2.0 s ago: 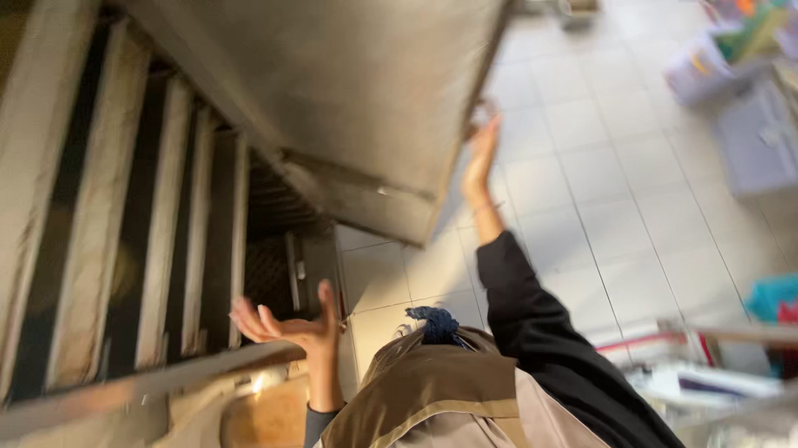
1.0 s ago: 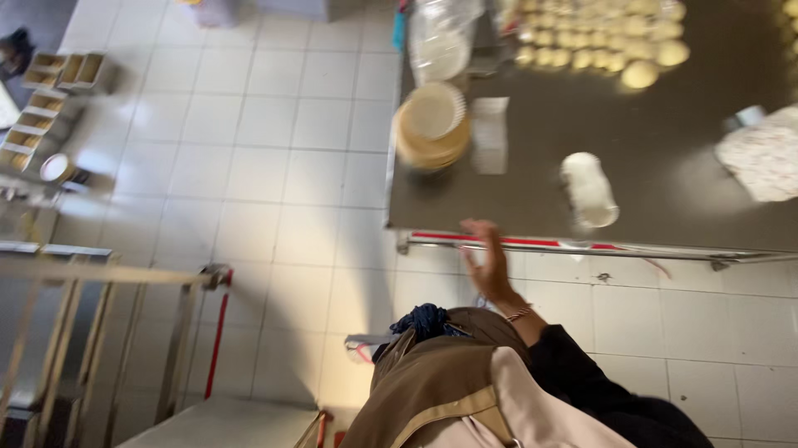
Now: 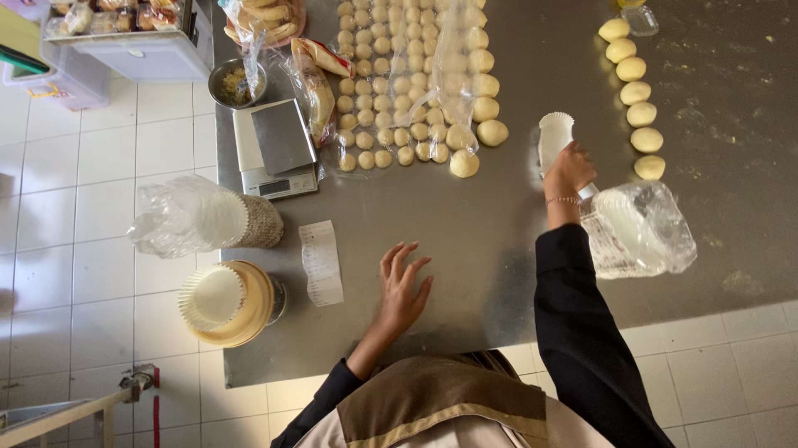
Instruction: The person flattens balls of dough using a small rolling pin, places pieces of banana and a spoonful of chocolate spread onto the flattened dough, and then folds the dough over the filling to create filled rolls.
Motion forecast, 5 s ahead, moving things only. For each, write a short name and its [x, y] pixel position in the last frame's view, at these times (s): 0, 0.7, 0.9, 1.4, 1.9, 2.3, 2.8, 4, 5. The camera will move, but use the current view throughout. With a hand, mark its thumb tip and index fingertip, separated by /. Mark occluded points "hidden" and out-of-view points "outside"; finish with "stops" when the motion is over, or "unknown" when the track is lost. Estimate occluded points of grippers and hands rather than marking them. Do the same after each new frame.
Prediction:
plastic bag of oblong paper liners: [636, 230] [636, 230] [636, 230] [599, 221] [684, 299] [683, 221] [693, 220] stops
small white rolling pin: [589, 193] [589, 193] [589, 193] [589, 193] [589, 193] [589, 193] [576, 183] [384, 185] [392, 215]
piece of dough: [493, 132] [506, 120] [409, 193] [394, 206] [395, 208] [394, 206] [391, 210] [381, 196] [379, 208]
left hand: [431, 279]/[429, 263] [340, 225]/[315, 210] [368, 214]/[345, 194] [412, 215]/[391, 181] [412, 210]/[397, 191] [414, 215]/[394, 186] [405, 220]/[377, 181] [374, 173]/[362, 144] [385, 211]/[358, 180]
right hand: [550, 174]/[576, 150] [502, 122]/[515, 110] [406, 197]/[410, 174] [593, 212]/[641, 178] [670, 298]/[704, 310] [630, 199]/[682, 166] [557, 189]/[551, 169] [381, 178]/[381, 148] [398, 209]/[393, 184]

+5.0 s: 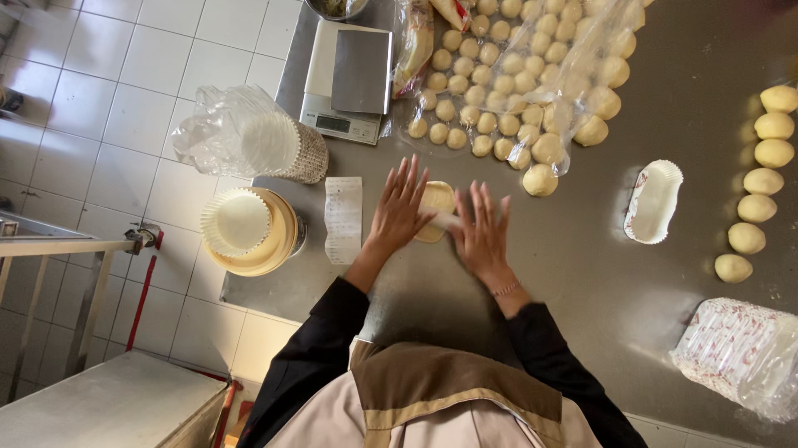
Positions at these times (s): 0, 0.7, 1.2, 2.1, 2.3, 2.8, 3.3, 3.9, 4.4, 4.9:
small white rolling pin: [443, 220] [444, 248] [679, 318] [609, 286] [563, 277] [565, 228] [536, 265] [544, 231] [525, 283] [595, 283]
piece of dough: [590, 129] [590, 129] [595, 136] [539, 259] [537, 257] [535, 239] [529, 262] [528, 257] [528, 257] [521, 265]
left hand: [437, 215]/[424, 172] [402, 248]/[419, 228] [622, 176]/[611, 132] [538, 293]/[536, 244] [519, 265]/[510, 235] [533, 183]/[533, 142] [498, 274]/[499, 235] [517, 210]/[510, 207] [504, 289]/[496, 252] [521, 239]/[516, 210]
right hand: [452, 223]/[459, 193] [449, 255]/[454, 231] [592, 329]/[609, 318] [575, 304]/[592, 292] [555, 288]/[568, 268] [579, 197]/[601, 179] [537, 281]/[558, 249] [559, 205]/[557, 227] [530, 295]/[543, 270] [573, 306]/[589, 304]

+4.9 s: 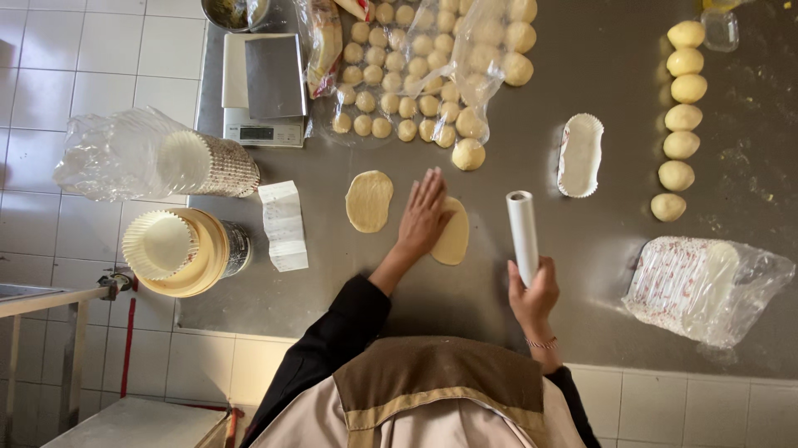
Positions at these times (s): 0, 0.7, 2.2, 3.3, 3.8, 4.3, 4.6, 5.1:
small white rolling pin: [524, 236] [558, 246] [580, 201] [582, 205] [567, 188] [567, 188] [567, 188] [542, 212]
piece of dough: [517, 68] [544, 54] [550, 224] [537, 234] [530, 235] stops
piece of dough: hidden hidden hidden hidden outside outside [506, 220] [483, 314]
left hand: [451, 208]/[439, 180] [552, 99]/[543, 55] [558, 152]/[564, 114] [556, 181]/[559, 139] [422, 248]/[405, 232] [431, 279]/[399, 263] [440, 264]/[415, 240] [483, 342]/[483, 311]
right hand: [511, 263]/[527, 259] [546, 271]/[559, 265] [607, 158]/[616, 161] [587, 142]/[617, 110] outside outside [511, 234]/[504, 200] [574, 229]/[565, 206]

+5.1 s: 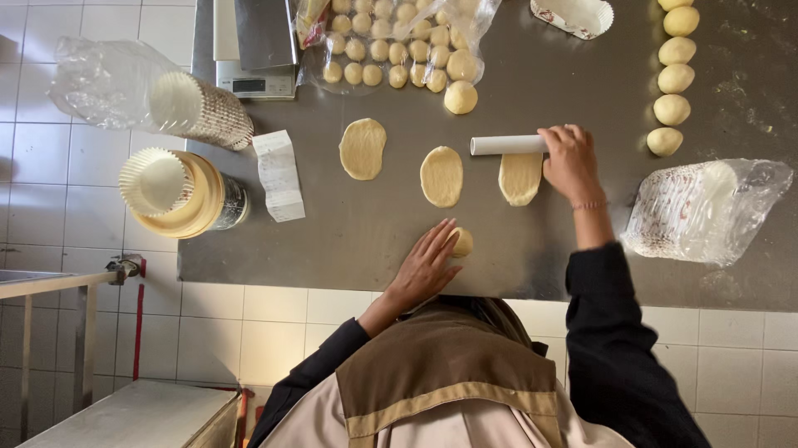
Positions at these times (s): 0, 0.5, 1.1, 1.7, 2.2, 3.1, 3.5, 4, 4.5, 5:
small white rolling pin: [517, 144] [555, 136] [365, 244] [325, 194] [323, 258] [327, 284] [490, 245] [558, 209] [589, 203] [511, 259]
piece of dough: [459, 241] [445, 247] [329, 255] [337, 219] [341, 238] stops
piece of dough: outside outside outside outside outside outside outside outside [515, 47] [467, 248]
left hand: [460, 270]/[458, 238] [452, 267]/[449, 235] [298, 256]/[261, 226] [308, 149]/[291, 111] [313, 275]/[300, 241] [296, 286]/[308, 274] [499, 66]/[486, 21] outside [515, 68]/[520, 23] [466, 287]/[445, 231]
right hand: [547, 152]/[536, 127] [559, 178]/[567, 167] [372, 262]/[385, 237] [332, 157]/[337, 127] [333, 273]/[344, 241] [357, 289]/[357, 271] [469, 255]/[484, 245] [542, 227]/[552, 220] [570, 224]/[583, 213] [514, 275]/[538, 269]

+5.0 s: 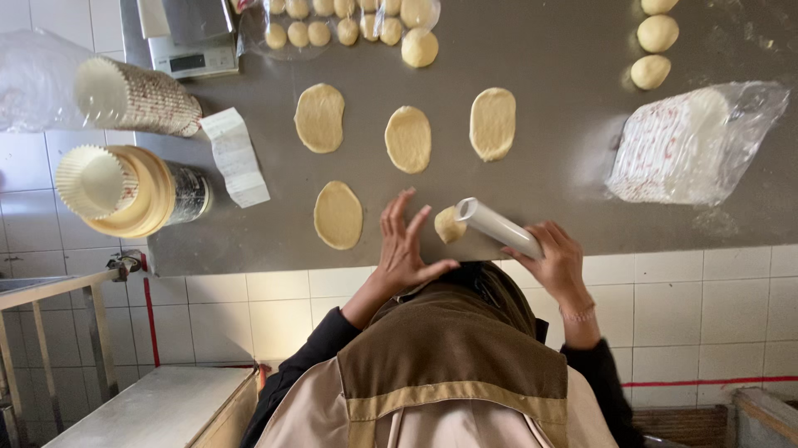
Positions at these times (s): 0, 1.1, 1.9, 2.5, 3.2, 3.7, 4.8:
small white rolling pin: [501, 229] [446, 239] [437, 201] [452, 253] [586, 131] [602, 139] [602, 139]
piece of dough: [338, 215] [338, 215] [338, 215] [338, 215] [338, 215] [337, 232] [310, 179]
piece of dough: [450, 224] [438, 242] [437, 228] [444, 223] stops
left hand: [453, 264]/[425, 209] [435, 264]/[409, 222] [411, 203]/[408, 174] [410, 284]/[417, 259] [333, 219]/[339, 198] [328, 223]/[332, 214] [240, 191]/[239, 177]
right hand: [507, 244]/[531, 236] [456, 254]/[462, 219] [442, 197]/[451, 193] [475, 271]/[461, 256] [530, 193]/[566, 170] [317, 246]/[338, 229] [298, 198]/[294, 177]

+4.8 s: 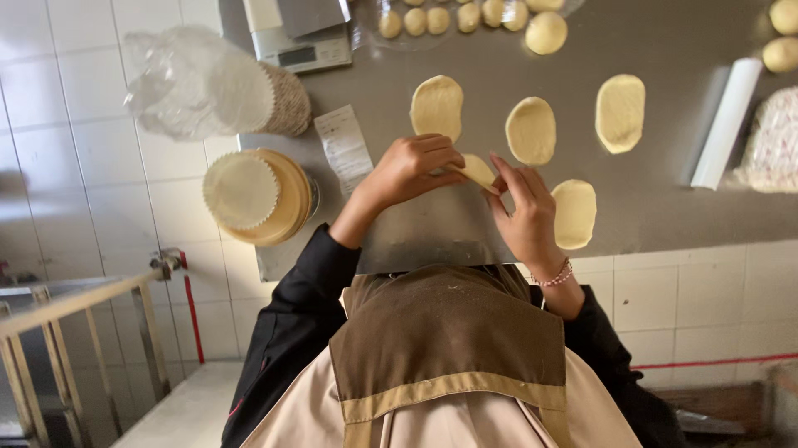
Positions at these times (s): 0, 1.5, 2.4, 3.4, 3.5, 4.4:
piece of dough: [436, 108] [436, 108] [436, 108] [442, 129] [443, 127] [453, 83]
piece of dough: [478, 172] [435, 205] [431, 191] [439, 202] stops
left hand: [461, 187]/[454, 172] [417, 186]/[413, 176] [408, 218]/[412, 213] [465, 101]/[460, 104] [468, 100]/[462, 96] [455, 59]/[421, 53]
right hand: [487, 192]/[491, 171] [445, 188]/[446, 180] [461, 203]/[458, 195] [460, 124]/[464, 119] [467, 119]/[470, 119] [478, 70]/[479, 65]

